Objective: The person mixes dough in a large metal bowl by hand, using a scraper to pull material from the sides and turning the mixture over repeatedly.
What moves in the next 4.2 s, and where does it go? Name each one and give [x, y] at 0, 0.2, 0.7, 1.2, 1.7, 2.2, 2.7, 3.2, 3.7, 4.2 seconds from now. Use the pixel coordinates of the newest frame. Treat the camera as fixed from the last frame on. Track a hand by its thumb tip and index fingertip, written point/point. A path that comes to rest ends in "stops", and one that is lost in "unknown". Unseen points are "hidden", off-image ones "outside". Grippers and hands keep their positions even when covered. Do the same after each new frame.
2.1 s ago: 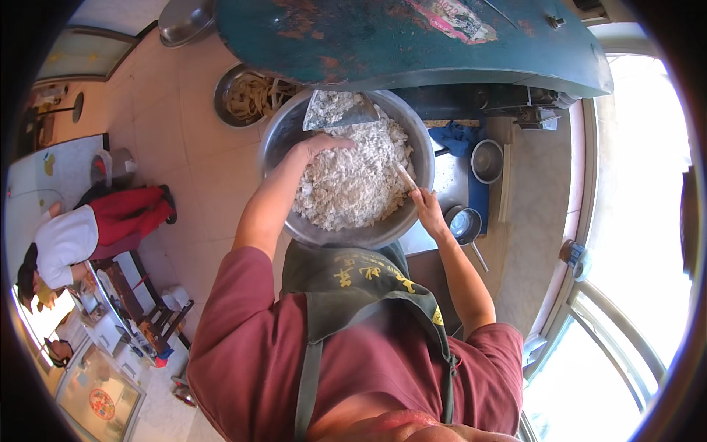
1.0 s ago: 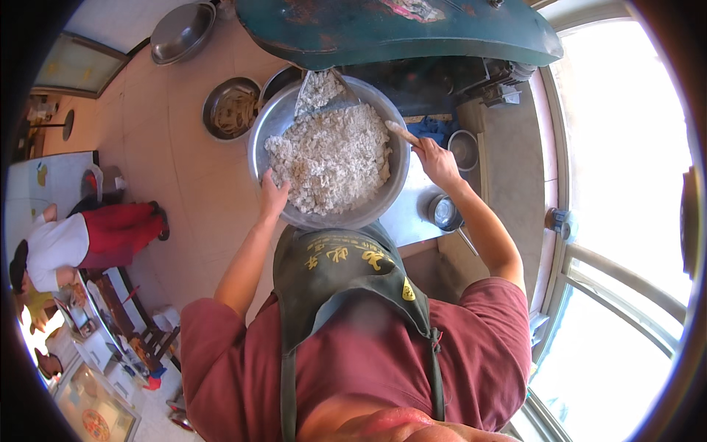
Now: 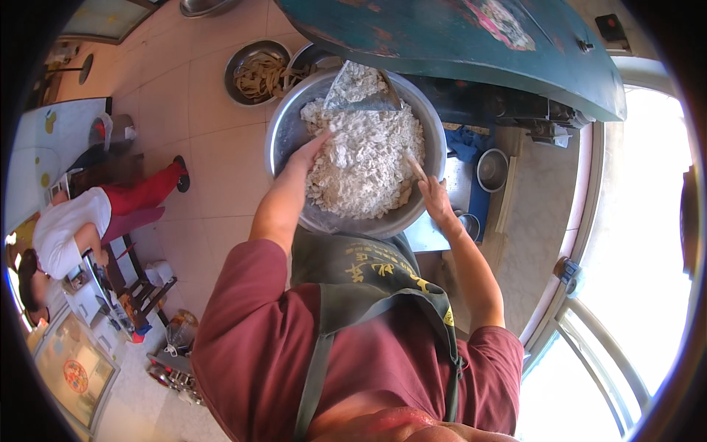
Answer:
wooden stick: [416, 167] [422, 174] [417, 188] [384, 102] [383, 75] [368, 96] [387, 78] [374, 79] [381, 83] [374, 87]
left hand: [329, 129]/[336, 135] [357, 124]/[361, 134] [332, 205]/[357, 162] [332, 146]/[349, 132] [369, 160]/[371, 143] [362, 155]/[363, 136] [361, 157]/[355, 148] [362, 131]/[362, 115] [362, 103]/[365, 79] [350, 149]/[354, 133]
right hand: [420, 182]/[425, 184] [425, 188]/[429, 190] [421, 203]/[427, 201] [389, 109]/[396, 112] [388, 84]/[385, 70] [370, 103]/[374, 92] [389, 88]/[390, 84] [375, 89]/[387, 96] [380, 90]/[389, 97] [380, 97]/[369, 72]

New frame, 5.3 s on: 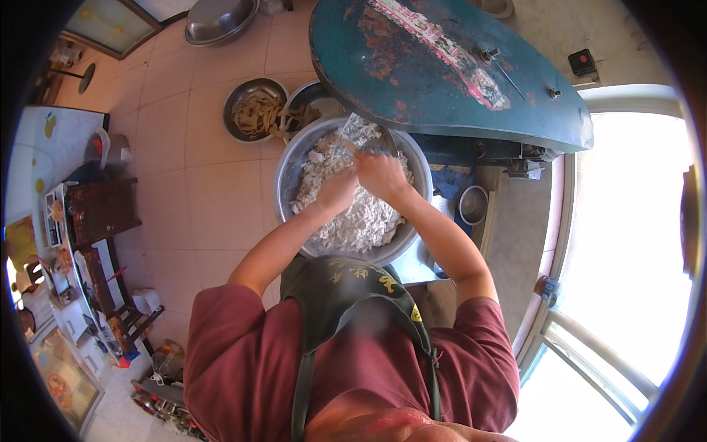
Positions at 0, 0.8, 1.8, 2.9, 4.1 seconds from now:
wooden stick: [353, 149] [363, 135] [381, 138] [401, 163] [361, 143]
left hand: [351, 187]/[359, 175] [354, 188]/[355, 177] [365, 152]/[371, 131] [372, 174]/[362, 169] [353, 192]/[369, 174]
right hand: [366, 164]/[361, 151] [367, 147]/[362, 126] [384, 145]/[391, 150] [407, 177]/[414, 184] [366, 150]/[376, 159]

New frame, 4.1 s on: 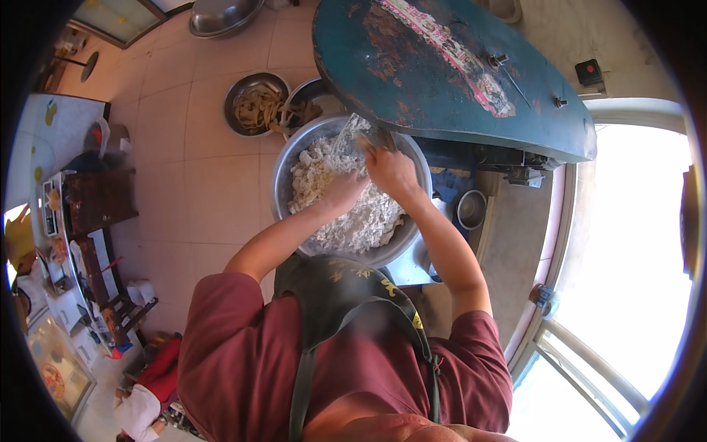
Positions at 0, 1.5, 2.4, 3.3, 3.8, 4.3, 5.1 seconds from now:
wooden stick: [365, 144] [371, 126] [370, 130] [405, 193] [404, 185] [405, 211] [402, 218]
left hand: [353, 192]/[370, 176] [365, 189]/[371, 175] [310, 191]/[302, 177] [335, 177]/[334, 190] [356, 198]/[357, 169] [350, 215]/[364, 189] [357, 218]/[366, 185]
right hand: [368, 152]/[379, 160] [369, 127]/[377, 130] [374, 140]/[371, 127] [410, 203]/[410, 201] [412, 192]/[417, 191] [406, 219]/[411, 221] [402, 226]/[407, 228]

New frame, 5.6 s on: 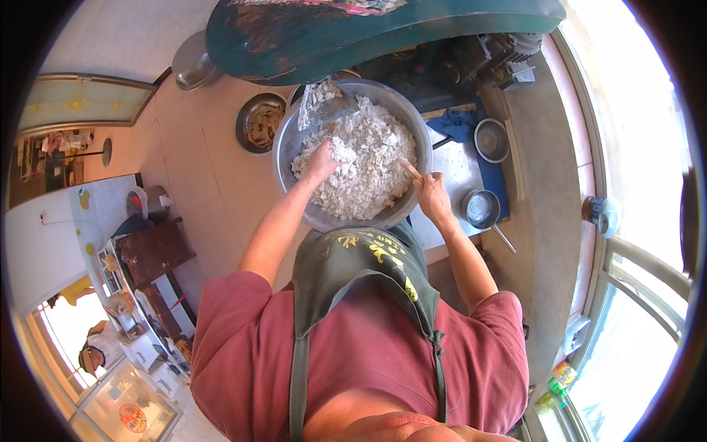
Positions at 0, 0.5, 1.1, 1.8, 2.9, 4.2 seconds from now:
wooden stick: [411, 169] [341, 100] [336, 100] [324, 108] [336, 92] [343, 94]
left hand: [347, 161]/[336, 138] [353, 165]/[348, 149] [346, 165]/[349, 150] [354, 163]/[356, 158] [340, 162]/[337, 142] [346, 166]/[346, 143]
right hand: [416, 181]/[423, 179] [341, 104]/[355, 111] [333, 104]/[351, 106] [322, 107]/[337, 109] [337, 96]/[353, 101] [344, 104]/[354, 100]

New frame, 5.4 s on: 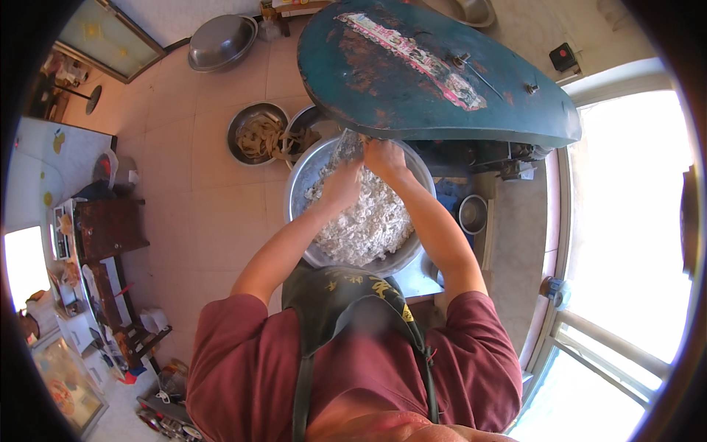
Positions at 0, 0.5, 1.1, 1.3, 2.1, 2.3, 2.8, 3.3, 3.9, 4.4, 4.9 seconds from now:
wooden stick: [366, 140] [367, 148] [366, 147] [365, 147] [354, 147] [360, 144] [348, 148] [362, 140] [382, 164] [356, 143] [420, 188]
left hand: [356, 181]/[363, 158] [354, 159]/[358, 139] [359, 221]/[367, 188] [350, 215]/[362, 192] [348, 202]/[339, 187] [340, 197]/[339, 185] [331, 192]/[334, 185] [345, 205]/[351, 191] [356, 164]/[355, 139] [347, 207]/[354, 202] [407, 198]/[404, 190]
right hand: [369, 152]/[374, 150] [369, 152]/[376, 161] [363, 143]/[363, 135] [368, 156]/[370, 153] [357, 153]/[360, 148] [367, 154]/[371, 152] [357, 157]/[357, 154] [367, 152]/[364, 138] [379, 161]/[386, 170] [364, 156]/[362, 146] [426, 197]/[428, 195]

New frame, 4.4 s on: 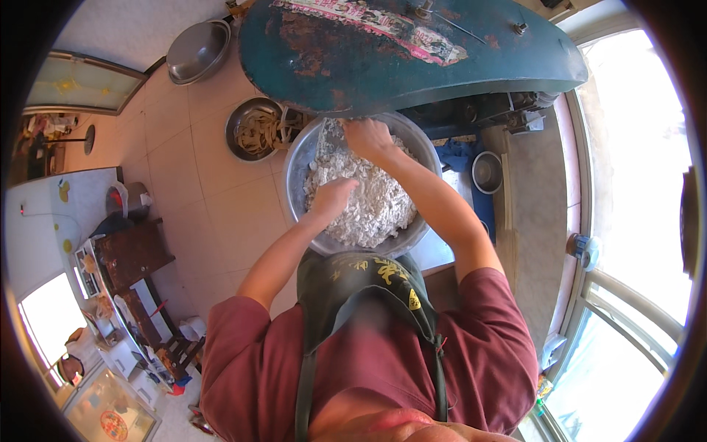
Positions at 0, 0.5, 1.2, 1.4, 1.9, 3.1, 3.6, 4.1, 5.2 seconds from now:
wooden stick: [342, 124] [421, 157] [413, 162] [412, 162] [416, 185] [353, 118] [347, 134] [358, 127] [417, 184]
crumbly white dough mixture: [362, 196] [368, 196] [367, 191] [368, 191] [363, 190] [346, 191] [338, 192] [339, 197] [361, 198]
left hand: [348, 191]/[354, 184] [411, 168]/[408, 160] [364, 189]/[377, 170] [354, 184]/[362, 162] [336, 177]/[334, 174] [357, 193]/[365, 180] [358, 192]/[357, 181] [331, 166]/[334, 147] [362, 170]/[363, 163]
right hand: [353, 136]/[349, 126] [429, 166]/[432, 163] [417, 176]/[423, 176] [417, 176]/[423, 175] [418, 195]/[424, 193] [355, 129]/[372, 133] [350, 138]/[364, 139] [371, 138]/[379, 137] [421, 197]/[422, 197]

